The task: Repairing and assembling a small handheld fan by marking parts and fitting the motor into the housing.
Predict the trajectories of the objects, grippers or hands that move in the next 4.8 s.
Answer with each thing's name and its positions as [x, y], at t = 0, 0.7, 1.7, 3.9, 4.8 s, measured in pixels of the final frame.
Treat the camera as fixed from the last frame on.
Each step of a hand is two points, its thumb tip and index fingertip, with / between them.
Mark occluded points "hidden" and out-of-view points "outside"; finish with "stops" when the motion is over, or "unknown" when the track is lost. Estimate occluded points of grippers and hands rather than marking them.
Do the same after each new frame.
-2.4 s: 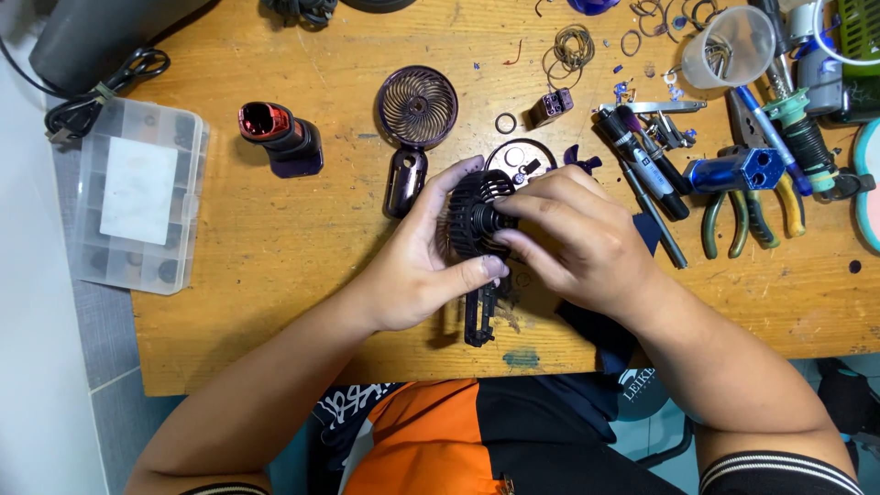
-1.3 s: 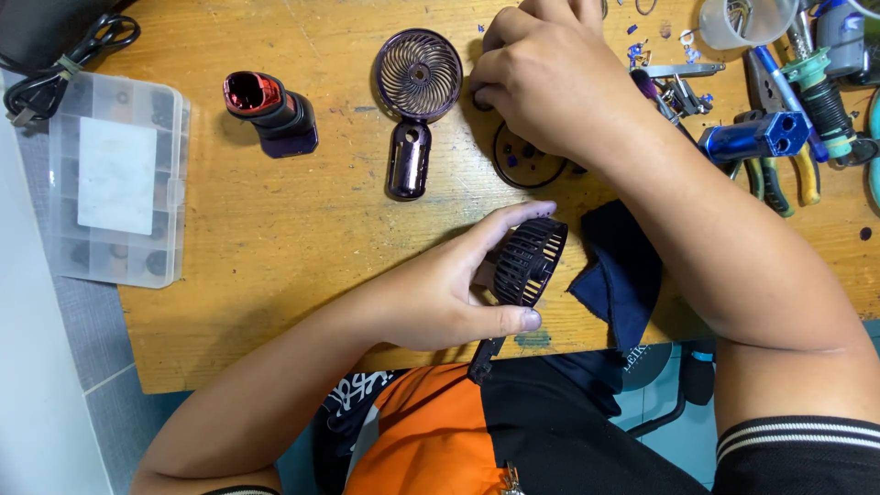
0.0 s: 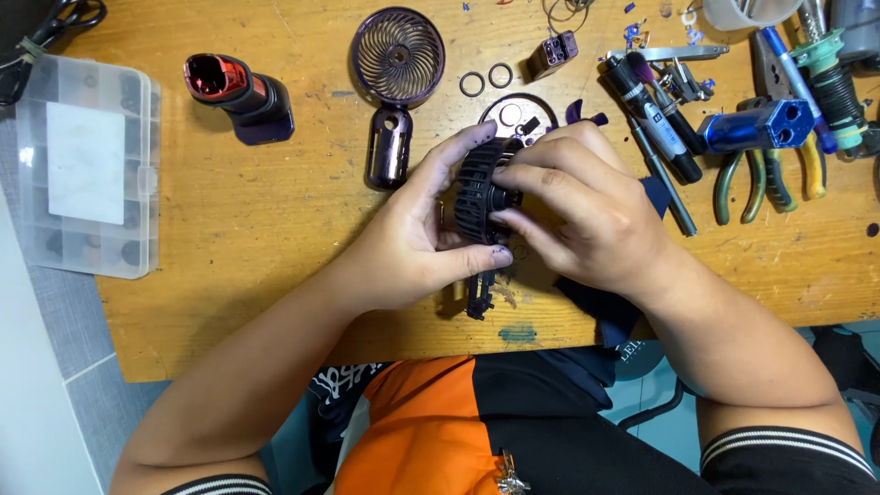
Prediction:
small black rubber ring: [503, 198] [507, 210] [505, 209] [495, 48] [495, 48]
left hand: [504, 256]/[489, 126] [511, 271]/[502, 145] [507, 270]/[497, 142] [498, 259]/[487, 128] [506, 271]/[496, 143]
right hand: [492, 212]/[501, 173] [501, 224]/[514, 190] [502, 229]/[515, 188] unknown

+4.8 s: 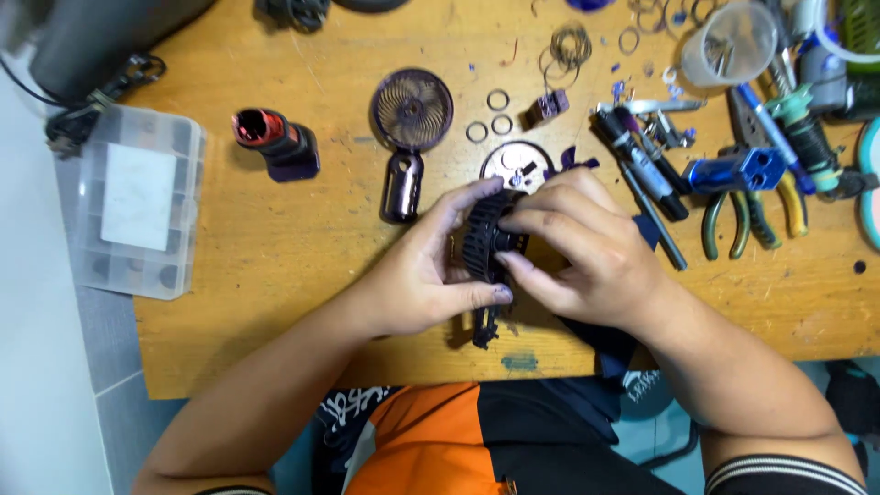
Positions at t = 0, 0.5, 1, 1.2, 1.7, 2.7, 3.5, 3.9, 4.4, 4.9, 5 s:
black fan housing with motor and handle: [488, 252] [487, 250] [487, 252] [488, 254] [487, 251] [504, 305] [502, 304] [500, 302] [478, 241] [482, 251] [484, 252]
small black rubber ring: [505, 239] [505, 247] [506, 245] [507, 248] [505, 244] [528, 119] [472, 105] [470, 107] stops
left hand: [506, 296]/[497, 182] [499, 287]/[495, 178] [504, 291]/[499, 178] [505, 294]/[503, 180] [497, 286]/[492, 172] [503, 353]/[536, 247] [501, 359]/[537, 248] [501, 356]/[537, 245] [496, 285]/[483, 170] [499, 294]/[494, 183] [501, 297]/[497, 185]
right hand: [498, 255]/[508, 221] [494, 261]/[503, 229] [500, 254]/[501, 230] [503, 260]/[505, 231] [501, 253]/[503, 225] [512, 135]/[525, 101] [518, 97]/[474, 76] [496, 127]/[474, 105] [533, 219]/[527, 196] [489, 253]/[498, 217] [491, 255]/[501, 221]

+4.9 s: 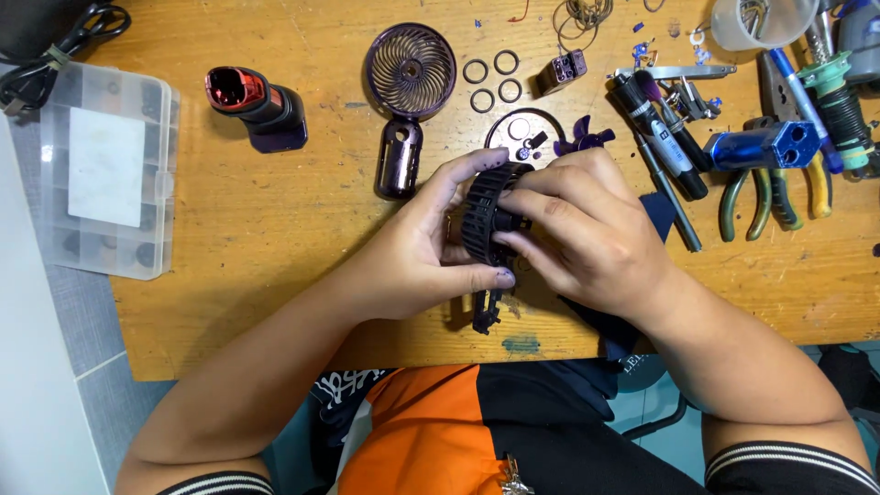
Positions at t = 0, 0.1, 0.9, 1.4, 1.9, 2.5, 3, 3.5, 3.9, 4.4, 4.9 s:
black fan housing with motor and handle: [490, 231] [491, 232] [491, 227] [491, 223] [489, 217] [423, 140] [365, 100] [358, 113] [458, 171] [480, 215] [486, 221]
purple fan grille cover with handle: [408, 89] [408, 89] [408, 89] [408, 89] [408, 89] [408, 89] [408, 89] [361, 10] [371, 66] stops
small black rubber ring: [503, 219] [506, 220] [509, 217] [511, 214] [513, 208] [568, 148] [467, 86] [439, 72] [444, 77] stops
left hand: [507, 279]/[504, 156] [510, 282]/[507, 159] [505, 267]/[499, 143] [507, 267]/[502, 141] [504, 257]/[494, 128] [439, 174]/[379, 61] [376, 117]/[310, 40] [375, 144]/[294, 49] [476, 214]/[427, 89] [503, 258]/[490, 134] [505, 272]/[501, 145]
right hand: [497, 234]/[508, 195] [500, 236]/[511, 199] [511, 230]/[510, 200] [506, 228]/[507, 195] [514, 222]/[512, 192] [565, 159]/[570, 125] [470, 93]/[487, 82] [442, 89]/[440, 57] [518, 151]/[517, 105] [487, 220]/[496, 174] [496, 224]/[506, 190]

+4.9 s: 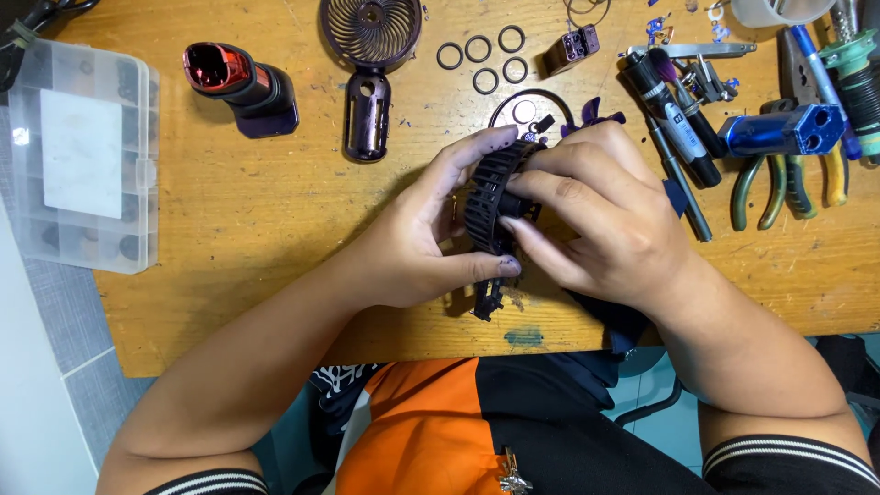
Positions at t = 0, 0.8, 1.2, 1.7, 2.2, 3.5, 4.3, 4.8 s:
left hand: [513, 268]/[509, 131] [512, 267]/[508, 128] [511, 270]/[509, 130] [511, 263]/[503, 124] [511, 262]/[504, 122] [510, 259]/[502, 118] [494, 238]/[487, 105] [499, 248]/[502, 119]
right hand: [504, 216]/[515, 180] [507, 219]/[518, 176] [512, 227]/[524, 182] [512, 221]/[517, 166] [510, 223]/[516, 174] [514, 215]/[521, 173] [529, 167]/[527, 137] [524, 231]/[508, 153]

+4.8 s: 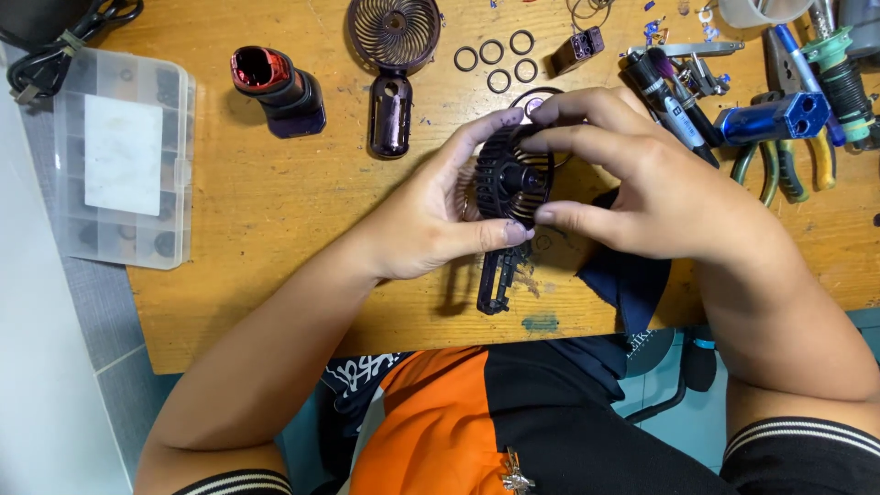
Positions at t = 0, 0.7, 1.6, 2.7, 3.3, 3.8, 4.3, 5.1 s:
black fan housing with motor and handle: [512, 193] [499, 177] [509, 229] [507, 184] [510, 198] [515, 205] [518, 208] [516, 187]
left hand: [522, 231]/[520, 113] [508, 222]/[506, 96] [505, 268]/[538, 162] [518, 229]/[511, 105] [531, 248]/[518, 121] [537, 249]/[528, 124] [535, 251]/[528, 123] [529, 244]/[502, 124]
right hand: [542, 217]/[526, 145] [552, 181]/[536, 146] [591, 199]/[573, 191] [598, 144]/[572, 112] [516, 207]/[527, 157] [522, 205]/[519, 185] [522, 206]/[521, 193] [536, 198]/[552, 139]

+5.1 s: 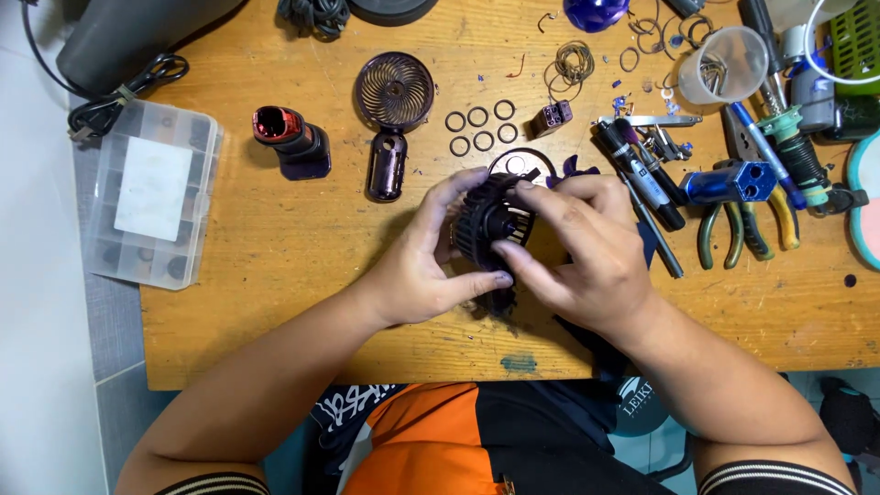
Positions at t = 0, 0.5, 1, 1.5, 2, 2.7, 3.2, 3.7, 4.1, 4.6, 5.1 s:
black fan housing with motor and handle: [492, 230] [495, 236] [490, 234] [491, 246] [489, 252] [489, 257] [490, 256] [492, 255] [492, 254] [500, 261] [503, 261]
left hand: [503, 282]/[480, 175] [501, 282]/[482, 187] [504, 284]/[477, 179] [506, 295]/[496, 183] [506, 291]/[505, 181] [502, 297]/[512, 186] [503, 294]/[512, 185] [507, 295]/[513, 187] stops
right hand: [506, 240]/[517, 189] [505, 242]/[518, 198] [493, 250]/[516, 201] [498, 249]/[505, 216] [511, 259]/[499, 230] [511, 253]/[497, 232] [513, 256]/[499, 235] [512, 258]/[506, 231] [510, 253]/[505, 226] [504, 267]/[516, 235] [509, 268]/[519, 238]

